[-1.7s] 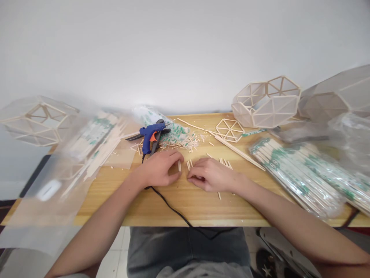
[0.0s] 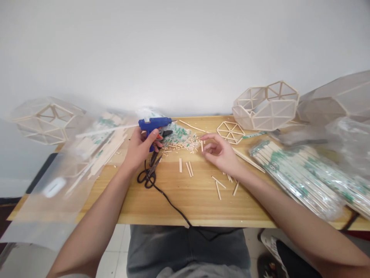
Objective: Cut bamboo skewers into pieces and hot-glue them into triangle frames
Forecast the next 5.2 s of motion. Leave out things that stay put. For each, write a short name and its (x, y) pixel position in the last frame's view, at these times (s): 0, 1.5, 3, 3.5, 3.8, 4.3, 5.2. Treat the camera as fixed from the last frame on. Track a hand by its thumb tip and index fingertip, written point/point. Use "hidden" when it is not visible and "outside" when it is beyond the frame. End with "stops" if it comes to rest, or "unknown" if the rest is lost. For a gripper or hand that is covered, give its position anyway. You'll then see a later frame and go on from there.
blue hot glue gun: (153, 126) (170, 144) (171, 145) (152, 128) (153, 133) stops
short bamboo stick: (202, 146) (198, 147) (197, 148) (197, 149) (195, 155) (197, 165) (196, 165)
left hand: (160, 130)/(155, 130) (173, 149)/(167, 159) (173, 149)/(164, 159) (153, 127)/(155, 146) (151, 130)/(150, 147) (154, 134)/(145, 148) (182, 163)/(181, 165)
right hand: (201, 154)/(202, 141) (198, 157)/(202, 141) (197, 159)/(201, 142) (196, 159)/(199, 142) (196, 163)/(195, 150) (199, 171)/(195, 160) (200, 172)/(195, 160)

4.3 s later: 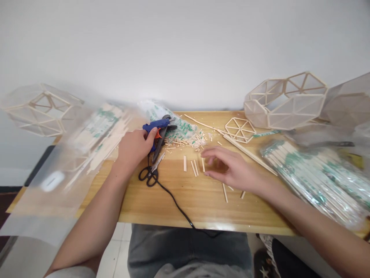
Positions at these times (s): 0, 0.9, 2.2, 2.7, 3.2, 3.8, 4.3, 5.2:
short bamboo stick: (186, 164) (190, 163) (199, 168) (199, 167) (200, 168) (196, 164) (199, 165) (202, 157)
left hand: (157, 128)/(147, 144) (187, 161)/(186, 162) (194, 168)/(196, 167) (194, 168)/(197, 168) (195, 167)/(197, 168) (191, 162)/(193, 162) (188, 156)/(189, 152) (194, 162)/(195, 162)
right hand: (206, 171)/(202, 159) (206, 172)/(201, 158) (204, 170)/(203, 157) (204, 170)/(205, 159) (203, 170)/(204, 156) (204, 170)/(205, 160) (206, 171)/(205, 165) (210, 166)/(207, 168)

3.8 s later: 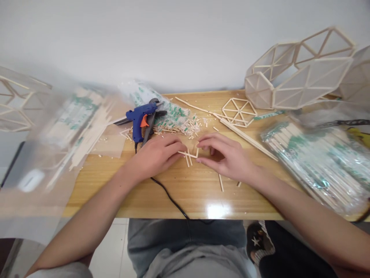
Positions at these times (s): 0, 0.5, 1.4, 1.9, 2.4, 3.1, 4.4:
short bamboo stick: (188, 154) (191, 155) (195, 146) (193, 146) (194, 151) (192, 153) (188, 152)
left hand: (182, 152)/(185, 152) (179, 145)/(181, 141) (186, 152)/(187, 152) (188, 153)/(193, 154) (190, 154)/(196, 146) (191, 155)/(190, 153) (190, 154)/(187, 153)
right hand: (197, 160)/(198, 149) (199, 161)/(198, 155) (203, 155)/(201, 157) (204, 154)/(200, 156) (202, 152)/(199, 153) (202, 154)/(198, 154) (200, 158)/(194, 159)

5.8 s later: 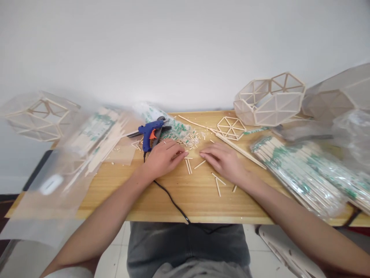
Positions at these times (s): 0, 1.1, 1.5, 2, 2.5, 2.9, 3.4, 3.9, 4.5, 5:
left hand: (186, 153)/(183, 153) (195, 164)/(188, 161) (192, 159)/(187, 158) (188, 159)/(188, 160) (193, 161)/(188, 162) (192, 161)/(189, 162) (191, 163)/(190, 164) (189, 161)/(187, 163) (183, 167)/(179, 171) (185, 162)/(179, 167)
right hand: (202, 155)/(200, 156) (197, 164)/(192, 162) (199, 159)/(198, 161) (199, 159)/(199, 162) (198, 162)/(197, 163) (199, 160)/(199, 162) (197, 163)/(196, 163) (197, 164)/(196, 164) (197, 165)/(195, 163) (196, 177)/(193, 173)

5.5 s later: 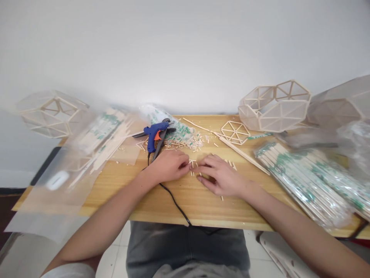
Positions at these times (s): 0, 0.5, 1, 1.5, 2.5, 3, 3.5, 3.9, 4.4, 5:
short bamboo stick: (200, 174) (200, 174) (200, 174) (200, 174) (198, 166) (197, 163) stops
left hand: (188, 165)/(182, 168) (189, 165)/(183, 168) (187, 168)/(183, 169) (183, 153)/(180, 156) (191, 163)/(187, 166) (193, 160)/(195, 161) stops
right hand: (199, 177)/(193, 174) (199, 177)/(193, 174) (199, 176)/(193, 175) (200, 176)/(194, 175) (201, 173)/(194, 160) (201, 170)/(195, 155) (198, 170)/(195, 159) (202, 162)/(199, 155) (200, 164)/(197, 163) (200, 164)/(199, 164)

